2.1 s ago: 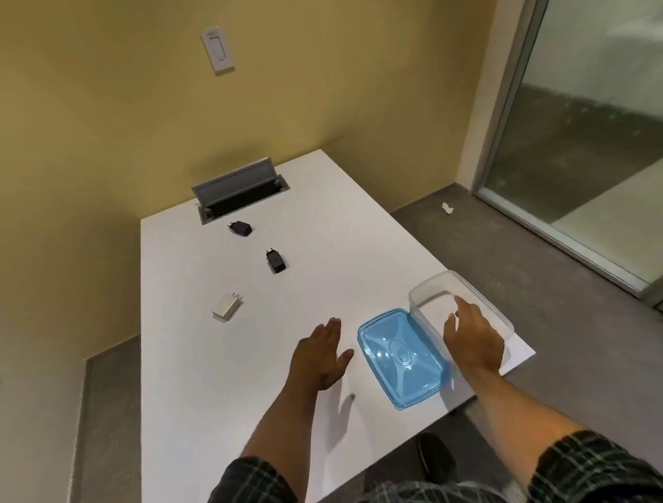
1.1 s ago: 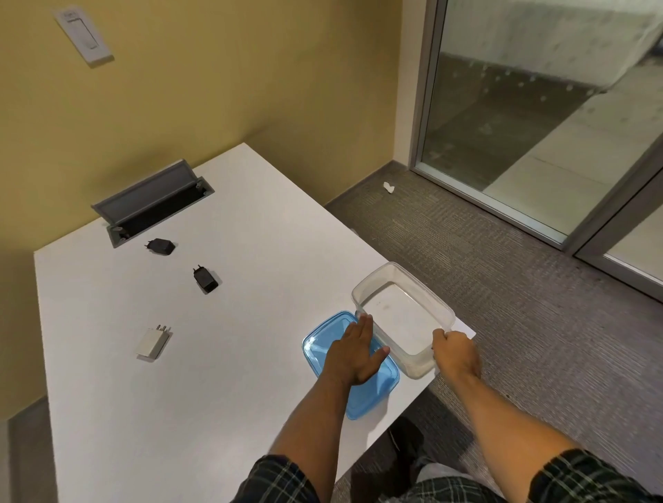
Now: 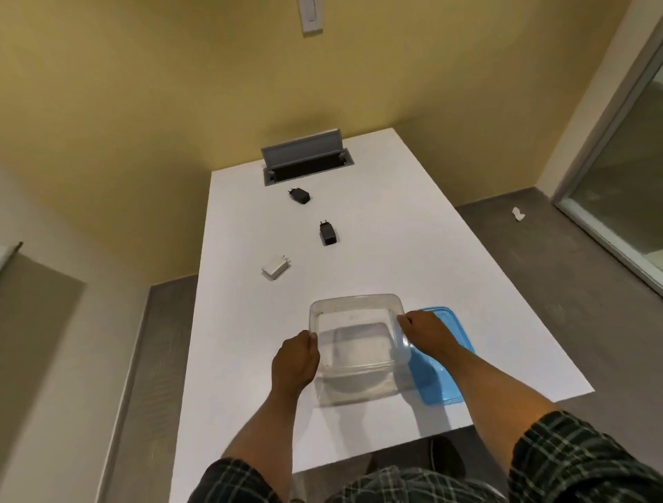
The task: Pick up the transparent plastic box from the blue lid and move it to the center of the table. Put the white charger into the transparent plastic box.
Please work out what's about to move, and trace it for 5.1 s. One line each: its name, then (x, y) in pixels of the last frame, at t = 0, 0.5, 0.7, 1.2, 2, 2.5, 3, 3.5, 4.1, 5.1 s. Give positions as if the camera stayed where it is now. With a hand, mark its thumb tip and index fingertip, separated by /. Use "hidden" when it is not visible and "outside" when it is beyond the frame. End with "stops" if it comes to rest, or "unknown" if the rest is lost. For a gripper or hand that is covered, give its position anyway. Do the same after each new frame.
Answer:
transparent plastic box: (358, 335) (343, 354) (342, 359) stops
white charger: (276, 268) (276, 268) (276, 268) (276, 268) (276, 268) (276, 268) (285, 264) (289, 283) (317, 309) hidden
left hand: (309, 334)/(308, 354) (296, 357)/(295, 374) (294, 359)/(292, 376) (289, 338)/(284, 344) (288, 287)/(273, 270) (287, 269)/(272, 254) (287, 271)/(276, 258) (297, 290)/(286, 277) (321, 317)/(310, 304) (334, 367)/(327, 346)
right hand: (401, 316)/(411, 335) (380, 330)/(391, 344) (378, 337)/(392, 351) (370, 303)/(388, 320) (349, 274)/(352, 253) (348, 273)/(351, 255) (346, 275)/(351, 262) (355, 282)/(355, 265) (379, 298)/(374, 292) (372, 303)/(371, 292)

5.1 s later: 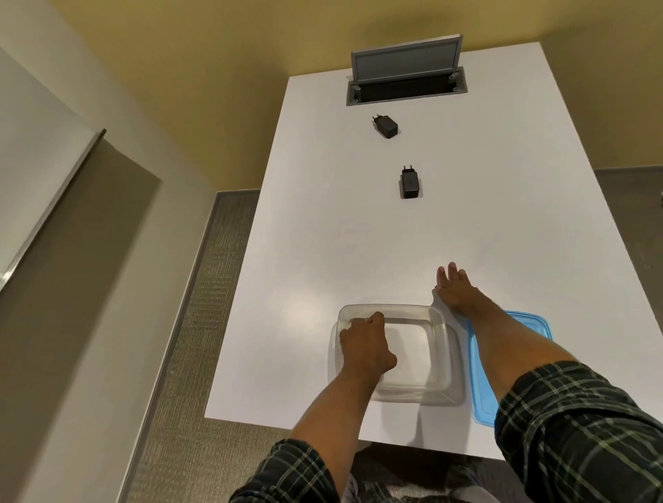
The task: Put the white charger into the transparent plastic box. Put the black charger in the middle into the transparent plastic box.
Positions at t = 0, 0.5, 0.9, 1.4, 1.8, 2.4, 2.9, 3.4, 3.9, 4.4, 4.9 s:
black charger: (409, 183) (409, 183) (409, 183) (409, 183) (409, 183) (409, 183) (409, 183) (411, 174) (402, 201) (387, 239) hidden
left hand: (378, 352)/(374, 325) (377, 351)/(370, 322) (371, 319)/(364, 291) (381, 306)/(373, 308) (375, 267)/(372, 253) (398, 221)/(394, 196) (415, 179)/(396, 162) (419, 179)/(407, 170) (404, 208)/(402, 185) (390, 251)/(388, 239) (403, 327)/(397, 303)
right hand: (439, 287)/(441, 271) (440, 284)/(441, 269) (439, 256)/(441, 242) (444, 271)/(446, 253) (441, 264)/(444, 246) (440, 225)/(450, 208) (442, 217)/(452, 200) (440, 218)/(450, 202) (432, 220)/(446, 204) (442, 240)/(447, 220) (446, 272)/(445, 250)

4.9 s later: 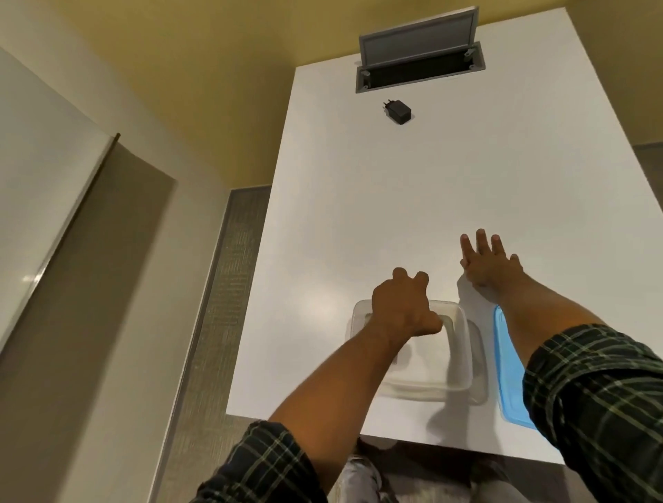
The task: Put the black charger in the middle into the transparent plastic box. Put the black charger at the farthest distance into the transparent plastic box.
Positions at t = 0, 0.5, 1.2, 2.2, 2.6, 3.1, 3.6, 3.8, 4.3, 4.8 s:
black charger: (398, 111) (398, 111) (398, 111) (398, 111) (398, 111) (398, 111) (398, 111) (398, 111) (403, 95) (405, 115)
left hand: (423, 319)/(417, 295) (423, 348)/(414, 320) (420, 346)/(412, 322) (427, 259)/(418, 259) (414, 227)/(410, 209) (412, 180)/(405, 157) (411, 146)/(403, 119) (416, 131)/(405, 103) (417, 111)/(408, 107) (403, 131)/(406, 114)
right hand: (469, 261)/(467, 237) (471, 261)/(470, 238) (470, 259)/(468, 237) (466, 249)/(473, 226) (467, 237)/(473, 219) (463, 190)/(471, 174) (460, 162)/(470, 146) (461, 157)/(471, 142) (459, 156)/(469, 141) (456, 158)/(465, 144)

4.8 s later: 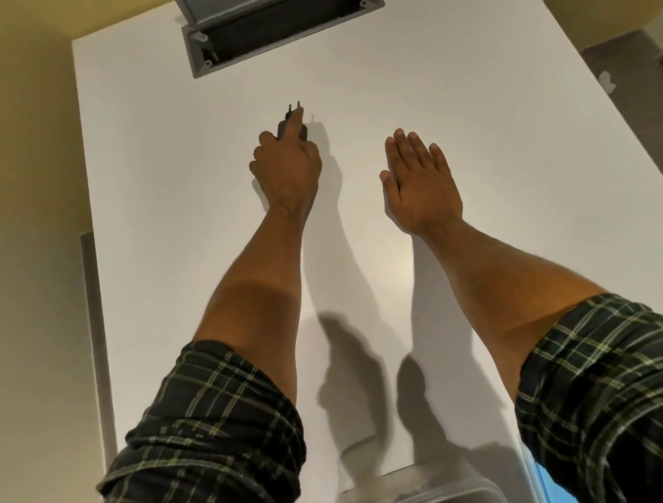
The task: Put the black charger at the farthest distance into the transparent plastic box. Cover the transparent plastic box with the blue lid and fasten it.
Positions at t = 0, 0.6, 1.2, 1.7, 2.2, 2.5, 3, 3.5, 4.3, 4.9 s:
blue plastic lid: (543, 482) (543, 482) (543, 482) (543, 482) (543, 482) (543, 482) (543, 482) (543, 482) (630, 478) (592, 464)
black charger: (292, 129) (329, 250) (464, 471) outside outside outside outside outside outside outside
left hand: (296, 146)/(292, 112) (339, 270)/(331, 240) outside/(459, 466) outside outside outside outside/(473, 502) outside outside/(596, 474) outside/(526, 489)
right hand: (392, 175)/(397, 144) (411, 204)/(409, 174) (478, 355)/(481, 337) (512, 378)/(498, 352) (511, 379)/(492, 340) (512, 384)/(491, 337) (517, 386)/(487, 341) (640, 425)/(627, 386) outside outside

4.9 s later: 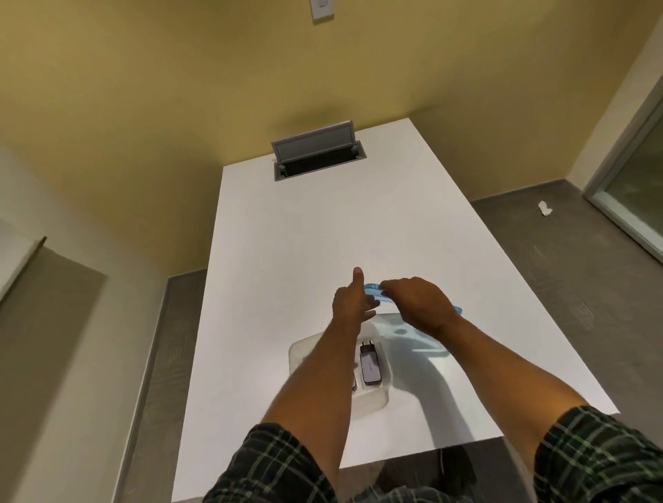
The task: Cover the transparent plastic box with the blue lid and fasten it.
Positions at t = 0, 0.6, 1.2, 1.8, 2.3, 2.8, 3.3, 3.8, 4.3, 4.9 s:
blue plastic lid: (404, 300) (339, 328) (341, 355) (342, 362) (345, 365) stops
left hand: (362, 272)/(369, 291) (301, 348)/(295, 325) (306, 363)/(288, 361) (308, 383)/(290, 373) (313, 388)/(296, 367) (317, 399)/(302, 369) (315, 410)/(298, 339) (314, 408)/(300, 338) (311, 410)/(301, 339) (306, 337)/(300, 349)
right hand: (397, 298)/(386, 286) (389, 305)/(395, 291) (370, 340)/(375, 323) (375, 349)/(379, 331) (379, 365)/(382, 334) (383, 393)/(376, 336) (376, 374)/(370, 328) (370, 327)/(379, 333) (368, 329)/(386, 339) (372, 382)/(379, 331)

